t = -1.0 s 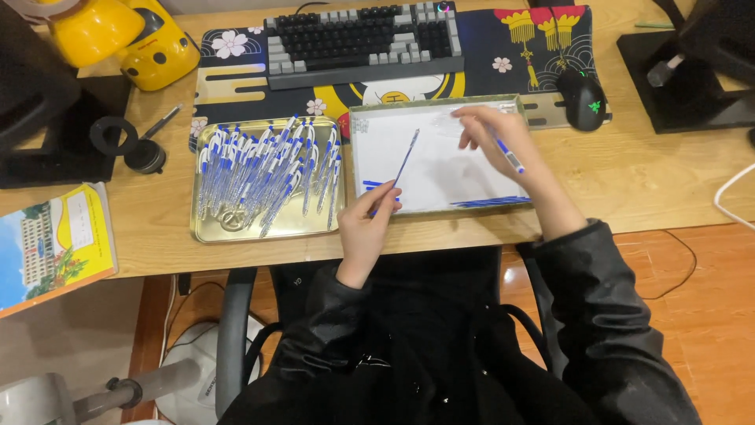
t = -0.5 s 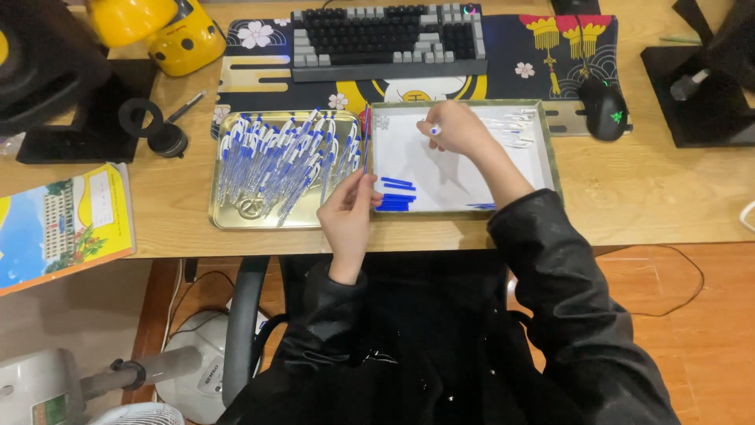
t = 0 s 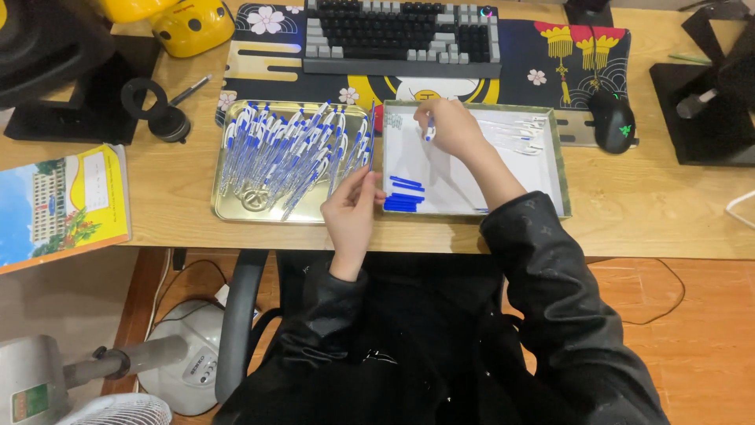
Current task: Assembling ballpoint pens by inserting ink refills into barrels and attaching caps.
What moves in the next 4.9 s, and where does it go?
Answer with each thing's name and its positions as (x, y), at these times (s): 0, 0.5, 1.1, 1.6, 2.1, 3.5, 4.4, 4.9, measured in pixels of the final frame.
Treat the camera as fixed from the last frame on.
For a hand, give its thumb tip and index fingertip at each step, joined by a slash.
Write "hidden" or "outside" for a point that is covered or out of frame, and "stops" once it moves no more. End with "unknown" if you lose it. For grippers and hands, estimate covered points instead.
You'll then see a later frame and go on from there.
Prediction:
blue and white ballpoint pen: (431, 128) (489, 194) (548, 221) (525, 214) (544, 223) (534, 230) (520, 245) (509, 243)
thin blue ink refill: (373, 142) (448, 149) (514, 211) hidden hidden hidden hidden hidden
clear pen barrel with white clip: hidden hidden hidden (349, 168) (459, 193) (417, 208) (427, 229) (395, 205)
blue pen plunger cap: hidden hidden hidden hidden (508, 180) hidden hidden (445, 211)
left hand: (371, 178)/(369, 166) (384, 181)/(389, 176) (355, 183)/(351, 169) (348, 182)/(345, 174) (418, 211)/(423, 202) (442, 225)/(439, 200) (449, 232)/(446, 212) (425, 207)/(425, 197)
right hand: (424, 130)/(417, 120) (443, 158)/(443, 149) (526, 205)/(518, 203) (490, 187)/(481, 178) (500, 185)/(490, 168) (463, 222)/(460, 217) (453, 229)/(452, 228) (476, 197)/(461, 203)

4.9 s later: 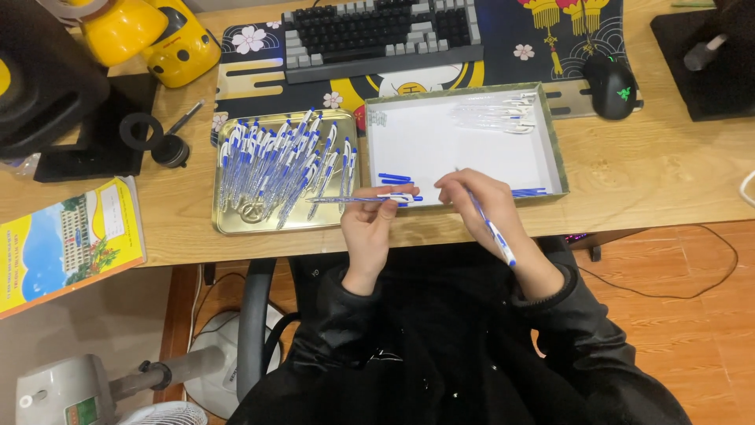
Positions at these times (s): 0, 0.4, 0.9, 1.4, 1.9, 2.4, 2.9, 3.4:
blue and white ballpoint pen: (487, 223) (479, 220) (439, 189) (427, 193) (463, 208) (564, 191) (523, 192) (514, 193)
clear pen barrel with white clip: (366, 198) (364, 194) (295, 186) (307, 181) (315, 177) (318, 177) (354, 146) (401, 90)
blue pen plunger cap: (416, 198) (417, 197) (406, 167) hidden hidden hidden hidden hidden
thin blue ink refill: hidden hidden (332, 176) (355, 179) (389, 177) (507, 173) (500, 191) hidden
left hand: (395, 197)/(396, 188) (386, 193)/(387, 188) (309, 179)/(308, 174) (325, 177)/(325, 169) (341, 175)/(338, 166) (339, 173)/(338, 166) (359, 147)/(357, 139) (401, 108)/(392, 113)
right hand: (448, 181)/(436, 189) (427, 191)/(425, 204) (417, 168)/(421, 165) (391, 167)/(382, 165) (423, 182)/(422, 180) (532, 166)/(530, 164) (494, 171)/(489, 166) (489, 171)/(485, 168)

